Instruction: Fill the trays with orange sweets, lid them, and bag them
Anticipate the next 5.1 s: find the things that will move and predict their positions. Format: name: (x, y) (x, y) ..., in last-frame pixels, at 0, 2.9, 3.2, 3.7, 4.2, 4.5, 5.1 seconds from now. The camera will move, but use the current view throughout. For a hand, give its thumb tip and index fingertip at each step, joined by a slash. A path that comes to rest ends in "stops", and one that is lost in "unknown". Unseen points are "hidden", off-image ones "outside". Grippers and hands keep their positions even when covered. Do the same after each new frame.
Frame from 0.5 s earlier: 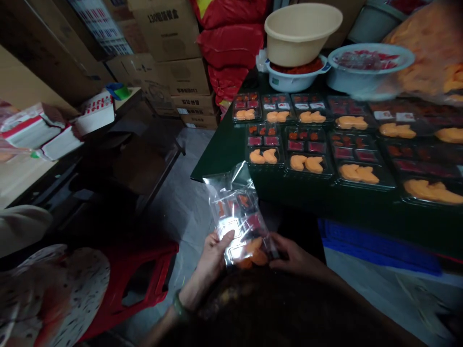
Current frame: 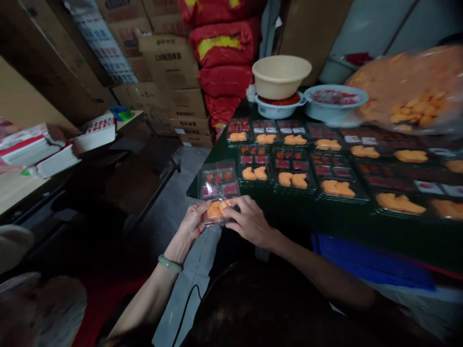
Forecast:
clear lidded tray of orange sweets: (219, 195) (217, 166) stops
clear plastic bag: hidden hidden hidden hidden (376, 53) (317, 119) (260, 154)

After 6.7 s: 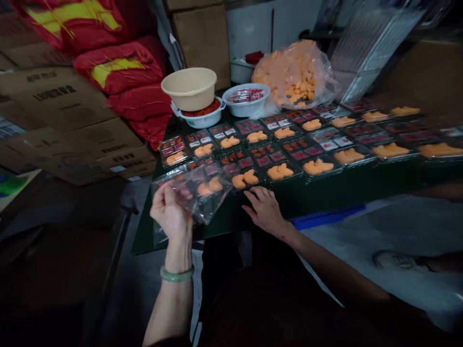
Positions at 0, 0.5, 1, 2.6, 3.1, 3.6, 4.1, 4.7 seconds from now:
clear lidded tray of orange sweets: (241, 171) (241, 171) (259, 202) (358, 268) (307, 256) (293, 244) (279, 255) (273, 252)
clear plastic bag: (199, 191) (201, 192) (263, 185) (271, 177) (276, 191) (280, 183) (268, 186) (270, 178)
left hand: (169, 186)/(171, 184) (180, 188)/(182, 186) (241, 203)/(245, 201) (272, 182)/(265, 191) (276, 202)/(264, 210) (258, 206)/(259, 201) (247, 212)/(246, 213) (240, 205)/(243, 206)
right hand: (245, 203)/(245, 190) (248, 210)/(248, 196) (285, 206)/(279, 198) (370, 242)/(350, 223) (325, 238)/(309, 221) (319, 229)/(304, 206) (304, 232)/(295, 214) (296, 228)/(291, 214)

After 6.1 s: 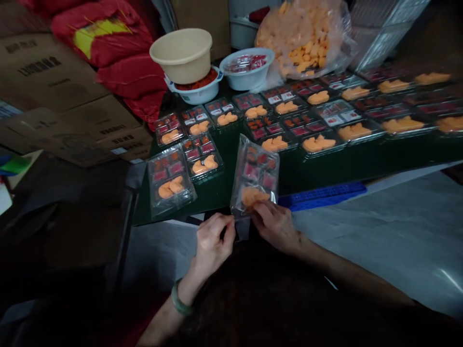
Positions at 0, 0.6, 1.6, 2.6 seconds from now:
clear lidded tray of orange sweets: (258, 179) (258, 184) (227, 159) (220, 149)
clear plastic bag: (257, 177) (258, 184) (228, 164) (224, 153)
left hand: (232, 224)/(237, 224) (250, 188)/(246, 191) (224, 173)/(219, 169) (216, 158)/(213, 155)
right hand: (255, 211)/(253, 215) (260, 220)/(258, 228) (278, 183)/(277, 189) (278, 165)/(289, 173)

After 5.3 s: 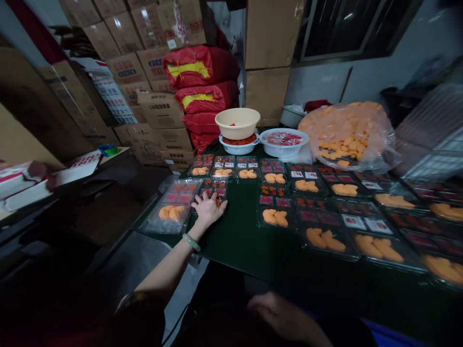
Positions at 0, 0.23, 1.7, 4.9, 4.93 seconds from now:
clear lidded tray of orange sweets: (213, 195) (213, 195) (229, 216) stops
stack of clear plastic bags: (302, 156) (302, 156) (302, 156) (293, 150) (294, 150)
left hand: (226, 201)/(216, 193) (227, 202)/(217, 194) (232, 215)/(233, 206) (283, 152)/(276, 152) (283, 152)/(276, 151)
right hand: (254, 308)/(247, 315) (240, 214)/(236, 210) (238, 205)/(238, 198) unknown

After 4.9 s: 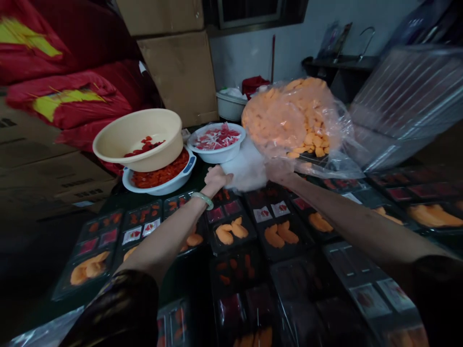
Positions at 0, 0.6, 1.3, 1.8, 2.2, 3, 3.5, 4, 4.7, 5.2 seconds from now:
left hand: (233, 176)/(223, 175) (212, 224)/(210, 212) (193, 241)/(190, 240) outside unknown

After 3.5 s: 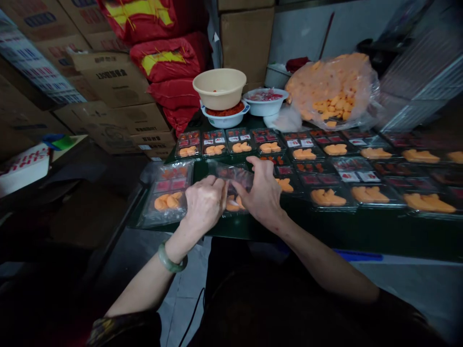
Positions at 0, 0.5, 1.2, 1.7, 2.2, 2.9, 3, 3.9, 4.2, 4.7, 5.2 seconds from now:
clear lidded tray of orange sweets: (233, 191) (233, 191) (233, 191) (233, 191) (235, 192) (278, 237) (267, 241) (257, 235) (260, 236) (270, 224) (262, 235)
clear plastic bag: (233, 180) (221, 177) (226, 178) (224, 170) (226, 164) (209, 169) (220, 172) (229, 181) (222, 178) (239, 173) (244, 175)
left hand: (227, 183)/(219, 193) (213, 194)/(215, 190) (227, 189)/(223, 186) (205, 185)/(212, 187) (214, 186)/(219, 184) (229, 176)/(226, 182) (238, 177)/(235, 180) (232, 169)/(229, 177) (233, 183)/(228, 188) (245, 178)/(240, 179) (241, 186)/(237, 189)
right hand: (237, 183)/(247, 160) (262, 182)/(256, 170) (250, 189)/(246, 186) (252, 197)/(253, 180) (245, 185)/(246, 187) (289, 212)/(276, 211) (282, 218)/(269, 218) (274, 222)/(264, 221) (275, 223)/(266, 220) (289, 213)/(281, 211) (281, 220)/(266, 203)

